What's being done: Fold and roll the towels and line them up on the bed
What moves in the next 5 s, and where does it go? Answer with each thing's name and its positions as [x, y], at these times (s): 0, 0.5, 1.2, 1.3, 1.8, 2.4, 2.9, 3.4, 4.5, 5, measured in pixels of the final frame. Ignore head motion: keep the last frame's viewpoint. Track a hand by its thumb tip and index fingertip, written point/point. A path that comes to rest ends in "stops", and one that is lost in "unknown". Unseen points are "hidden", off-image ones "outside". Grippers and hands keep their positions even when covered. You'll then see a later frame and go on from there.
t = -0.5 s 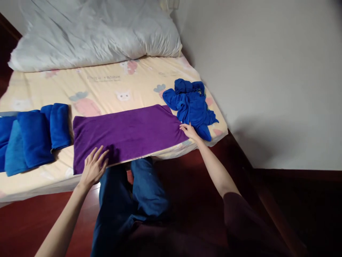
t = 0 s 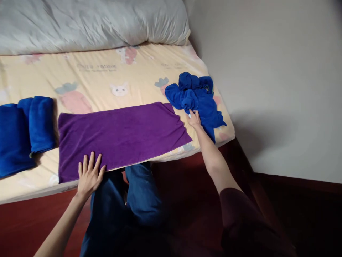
purple towel: [126, 136] [124, 136] [134, 137] [129, 137] [138, 138] [136, 136] [127, 136] [125, 133] [129, 135] [125, 133]
left hand: [104, 167]/[101, 154] [106, 167]/[101, 153] [90, 154]/[93, 146] [69, 133]/[75, 129] [71, 119]/[69, 118] [80, 112]/[77, 109] [87, 114]/[81, 109] [76, 173]/[69, 157] [65, 176]/[67, 170] [107, 164]/[102, 151]
right hand: [186, 115]/[189, 110] [181, 109]/[181, 108] [169, 105]/[169, 103] [168, 108]/[168, 106] [175, 101]/[178, 101] unknown

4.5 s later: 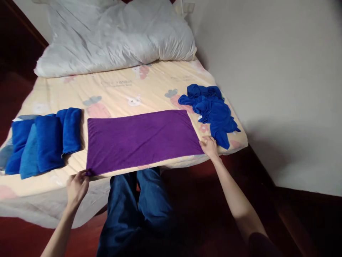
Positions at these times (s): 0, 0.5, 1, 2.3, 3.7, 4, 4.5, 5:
left hand: [88, 174]/[89, 169] [122, 165]/[119, 153] [118, 158]/[115, 144] [151, 135]/[149, 126] [89, 173]/[87, 166] [85, 175]/[86, 173] [102, 144]/[97, 136] [100, 127]/[93, 121]
right hand: [201, 141]/[201, 137] [186, 110]/[185, 108] [181, 111]/[183, 108] [153, 127]/[156, 119] [190, 147]/[195, 140] [190, 147]/[195, 140] [190, 147]/[194, 140] [189, 145]/[194, 137]

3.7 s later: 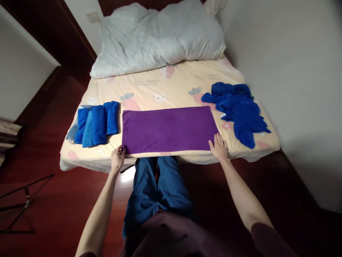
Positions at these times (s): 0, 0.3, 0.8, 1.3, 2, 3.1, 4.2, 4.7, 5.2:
left hand: [124, 150]/[123, 145] [122, 151]/[122, 150] [134, 130]/[131, 123] [133, 117]/[127, 112] [135, 118]/[128, 112] [146, 177]/[140, 168] [138, 211]/[127, 198] [147, 198]/[137, 185] [151, 165]/[151, 158]
right hand: [210, 141]/[215, 135] [210, 141]/[215, 135] [210, 141]/[215, 135] [209, 140]/[215, 133] [206, 109]/[208, 106] [181, 205]/[182, 188] [172, 170]/[174, 159] [170, 156]/[172, 148] [170, 150]/[171, 146]

